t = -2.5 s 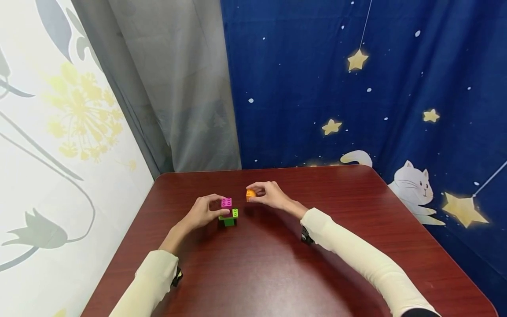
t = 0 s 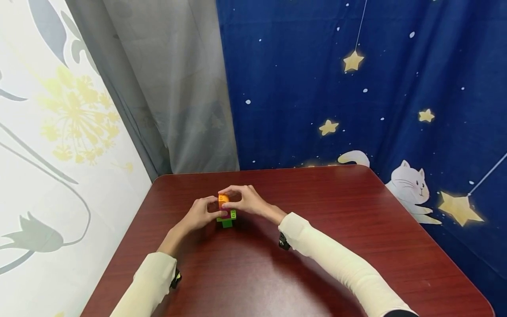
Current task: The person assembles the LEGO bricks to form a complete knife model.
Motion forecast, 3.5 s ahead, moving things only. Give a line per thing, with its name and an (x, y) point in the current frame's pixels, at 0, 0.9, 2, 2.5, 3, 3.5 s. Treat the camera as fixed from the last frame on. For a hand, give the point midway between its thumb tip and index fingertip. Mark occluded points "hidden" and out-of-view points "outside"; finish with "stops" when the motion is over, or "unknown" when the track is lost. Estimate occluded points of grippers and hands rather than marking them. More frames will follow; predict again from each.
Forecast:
orange curved LEGO brick: (223, 199) (224, 199) (238, 201) (253, 194) (258, 193) (258, 194)
green and pink LEGO brick stack: (226, 216) (227, 217) (240, 218) (255, 215) stops
left hand: (221, 209) (220, 210) (234, 212) (248, 207) stops
right hand: (216, 200) (217, 200) (232, 202) (249, 196) (256, 201) (256, 202)

